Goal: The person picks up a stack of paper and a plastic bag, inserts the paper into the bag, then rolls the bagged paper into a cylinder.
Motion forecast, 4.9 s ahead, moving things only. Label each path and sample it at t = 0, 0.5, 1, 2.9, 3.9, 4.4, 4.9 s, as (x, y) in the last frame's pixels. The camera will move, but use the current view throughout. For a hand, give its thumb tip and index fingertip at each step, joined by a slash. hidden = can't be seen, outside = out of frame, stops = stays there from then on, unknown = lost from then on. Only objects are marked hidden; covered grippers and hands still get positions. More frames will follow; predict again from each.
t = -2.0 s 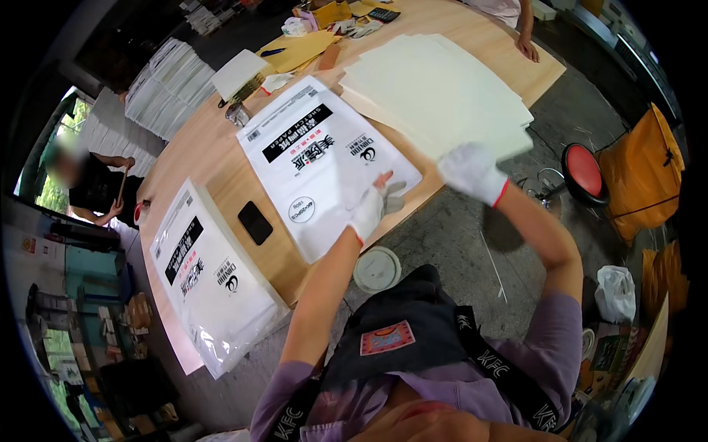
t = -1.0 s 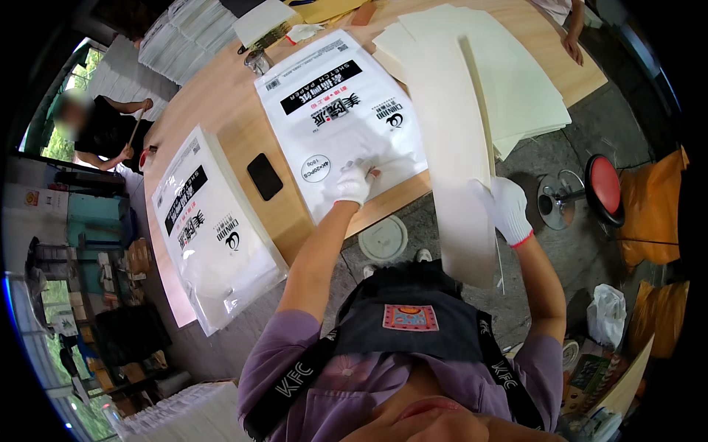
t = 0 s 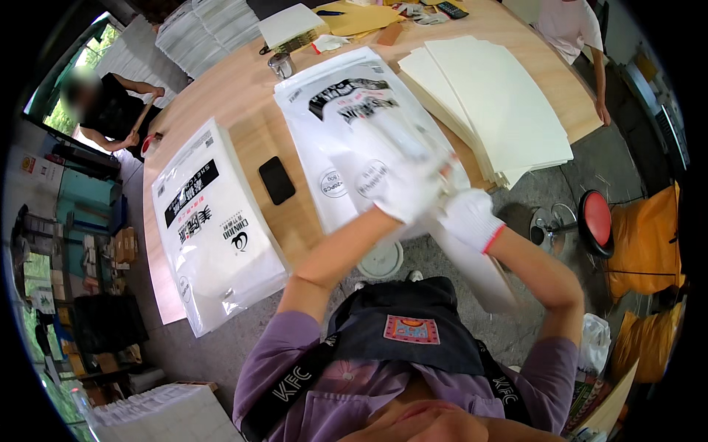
stack of cream paper: (454, 227) (388, 227) (380, 217) hidden hidden hidden hidden
printed plastic bag: (376, 138) (365, 166) (379, 211) (214, 226) stops
stack of cream paper: (498, 102) (498, 102) (498, 102) (503, 104) (480, 185) (449, 194) (446, 229)
printed plastic bag: (315, 166) (315, 166) (315, 166) (315, 166) (315, 166) (344, 135) (345, 149)
left hand: (441, 170)/(448, 161) (394, 250)/(397, 247) (321, 322)/(317, 322) (368, 261)/(368, 255) (468, 239)/(459, 197) (376, 195)/(375, 192) (390, 183)/(392, 182)
right hand: (449, 212)/(452, 211) (438, 214)/(445, 188) (461, 308)/(444, 289) (497, 168)/(505, 158) (481, 188)/(484, 190) (474, 236)/(483, 232) (479, 261)/(488, 262)

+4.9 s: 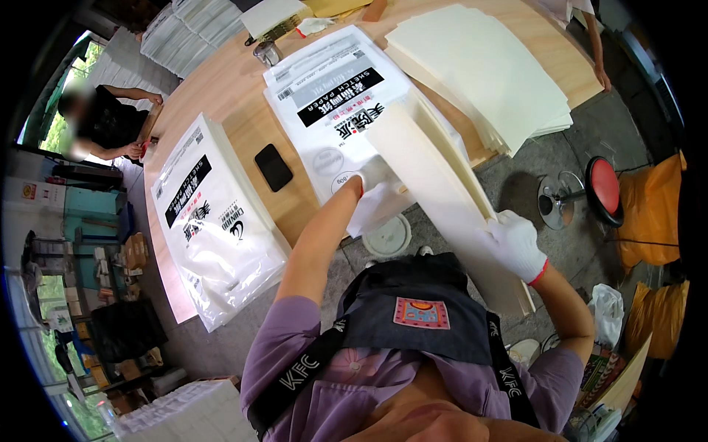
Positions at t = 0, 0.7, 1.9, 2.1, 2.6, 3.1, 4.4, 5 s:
stack of cream paper: (448, 199) (438, 198) (389, 195) (376, 193) (372, 190) (180, 212) hidden hidden
printed plastic bag: (345, 127) (363, 102) (365, 125) (374, 177) (375, 189) (192, 209) (215, 212) (215, 212)
stack of cream paper: (487, 72) (487, 72) (487, 72) (487, 72) (487, 72) (487, 72) (480, 112) (476, 158)
left hand: (394, 159)/(396, 159) (445, 163)/(457, 155) (319, 215)/(318, 211) (318, 278)/(316, 279) (333, 263)/(327, 252) (173, 299)/(163, 290) (434, 145)/(441, 145) (476, 207)/(458, 161)
right hand: (486, 234)/(495, 235) (428, 175)/(431, 176) (464, 179)/(465, 171) (475, 252)/(479, 251) (454, 233)/(446, 231) (274, 222)/(271, 223) (482, 200)/(487, 194) (482, 167)/(487, 160)

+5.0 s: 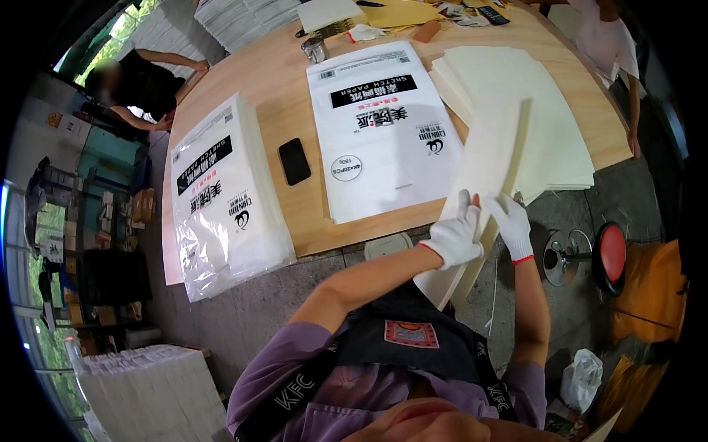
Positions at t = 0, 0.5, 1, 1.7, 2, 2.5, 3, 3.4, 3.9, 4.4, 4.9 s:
stack of cream paper: (487, 193) (492, 178) (452, 194) (470, 228) (434, 191) (392, 193) (388, 202) (305, 184) (220, 187) hidden hidden
printed plastic bag: (378, 127) (378, 127) (363, 124) (378, 133) (409, 140) (387, 181) (385, 204) (294, 189) (217, 194) stops
left hand: (475, 243)/(467, 194) (460, 226)/(463, 200) (390, 170)/(391, 163) (449, 168)/(463, 160) (430, 226)/(439, 218) (325, 269)/(324, 266) (321, 269)/(323, 262) (243, 267)/(236, 252) (197, 255)/(187, 249) (245, 199)/(232, 180) (161, 43)/(152, 46)
right hand: (490, 204)/(496, 197) (497, 198)/(508, 203) (472, 239)/(485, 238) (460, 233)/(468, 230) (418, 235)/(418, 225) (472, 273)/(476, 276) (471, 257)/(473, 253) (379, 248)/(371, 242) (275, 220)/(281, 223) (508, 199)/(515, 186) (515, 192)/(524, 172)

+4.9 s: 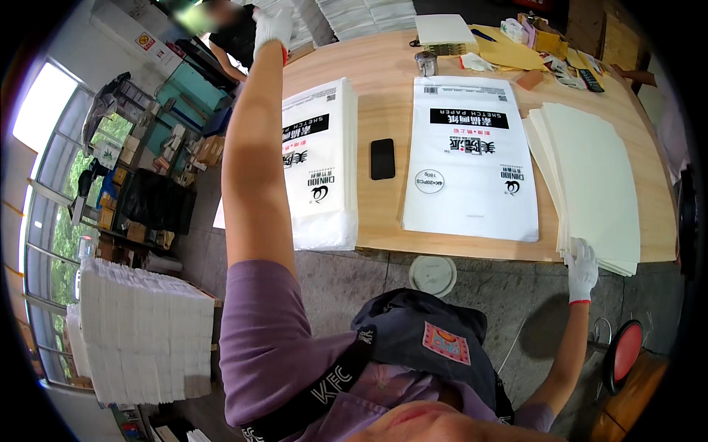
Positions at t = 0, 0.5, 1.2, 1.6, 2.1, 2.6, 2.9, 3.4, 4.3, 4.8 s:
stack of cream paper: (592, 182) (609, 183) (552, 250) (540, 239) (548, 239) (503, 246) (529, 267) (509, 241) (527, 263) (499, 213)
printed plastic bag: (470, 152) (470, 152) (470, 152) (470, 152) (471, 154) (473, 152) (469, 151) (468, 152) (487, 145) (483, 166)
left hand: (294, 6)/(283, 5) (635, 208)/(652, 172) (489, 216)/(499, 206) (505, 221)/(507, 206) (476, 220)/(476, 212) (469, 175)/(474, 176) (477, 212)/(477, 210) (480, 166)/(481, 169) (491, 125)/(497, 122) (513, 281)/(522, 281)
right hand: (568, 255)/(581, 240) (583, 249)/(583, 235) (512, 285)/(522, 266) (566, 256)/(565, 245) (549, 266)/(555, 270) (518, 296)/(528, 303) (540, 315)/(541, 313) (520, 297)/(530, 303) (532, 310)/(540, 317) (487, 235)/(490, 229)

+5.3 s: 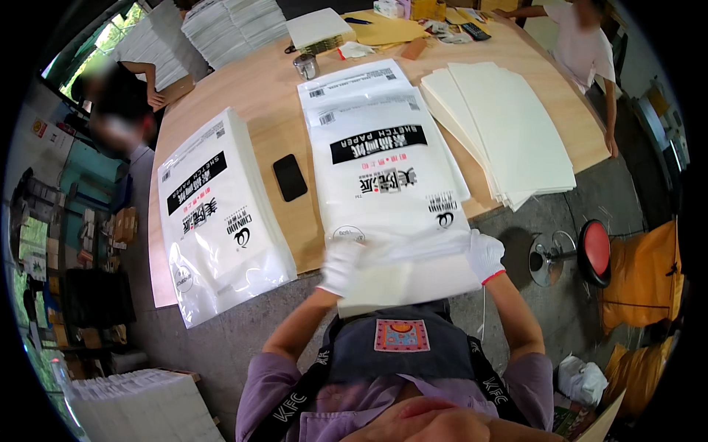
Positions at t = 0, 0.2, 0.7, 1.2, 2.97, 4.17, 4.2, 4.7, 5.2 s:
stack of cream paper: (393, 227) (388, 213) (386, 214) (304, 201) hidden hidden hidden hidden hidden
printed plastic bag: (385, 177) (388, 192) (386, 214) (305, 200) (216, 214) stops
stack of cream paper: (511, 127) (511, 127) (511, 127) (511, 127) (484, 214) (466, 241) (464, 238) (443, 240) (388, 240)
printed plastic bag: (352, 80) (352, 80) (352, 80) (352, 80) (352, 80) (377, 147) (375, 147) (392, 156) (379, 182)
left hand: (370, 260)/(372, 251) (323, 278)/(324, 277) (322, 315)/(320, 307) (247, 284)/(235, 266) (397, 201)/(403, 199) (365, 129)/(371, 113) (370, 129)/(377, 114) (467, 216)/(471, 210) (406, 262)/(413, 256)
right hand: (471, 242)/(473, 240) (465, 269)/(464, 269) (464, 303)/(469, 311) (381, 260)/(373, 255) (510, 220)/(507, 213) (476, 260)/(481, 257) (477, 260)/(482, 256) (447, 237)/(450, 227) (447, 234)/(454, 211)

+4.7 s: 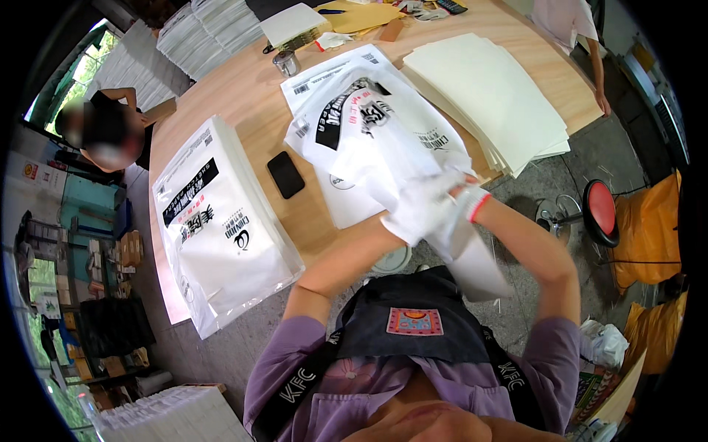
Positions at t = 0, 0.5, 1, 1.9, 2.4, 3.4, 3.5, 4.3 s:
stack of cream paper: (442, 215) (391, 224) (386, 210) (316, 196) (204, 231) hidden hidden hidden
printed plastic bag: (376, 138) (371, 167) (385, 207) (318, 201) (211, 232) (217, 233) stops
stack of cream paper: (489, 97) (489, 97) (489, 97) (489, 97) (489, 97) (485, 95) (488, 97) (463, 175)
left hand: (464, 188)/(467, 181) (411, 243)/(416, 236) (341, 312)/(339, 312) (275, 290)/(275, 270) (198, 314)/(193, 313) (420, 195)/(423, 182) (439, 179)/(441, 175) (482, 231)/(475, 192)
right hand: (448, 212)/(449, 201) (448, 209)/(451, 185) (469, 274)/(460, 247) (388, 242)/(380, 244) (257, 236)/(264, 242) (512, 157)/(513, 155) (506, 162)/(510, 163) (482, 177)/(487, 182)

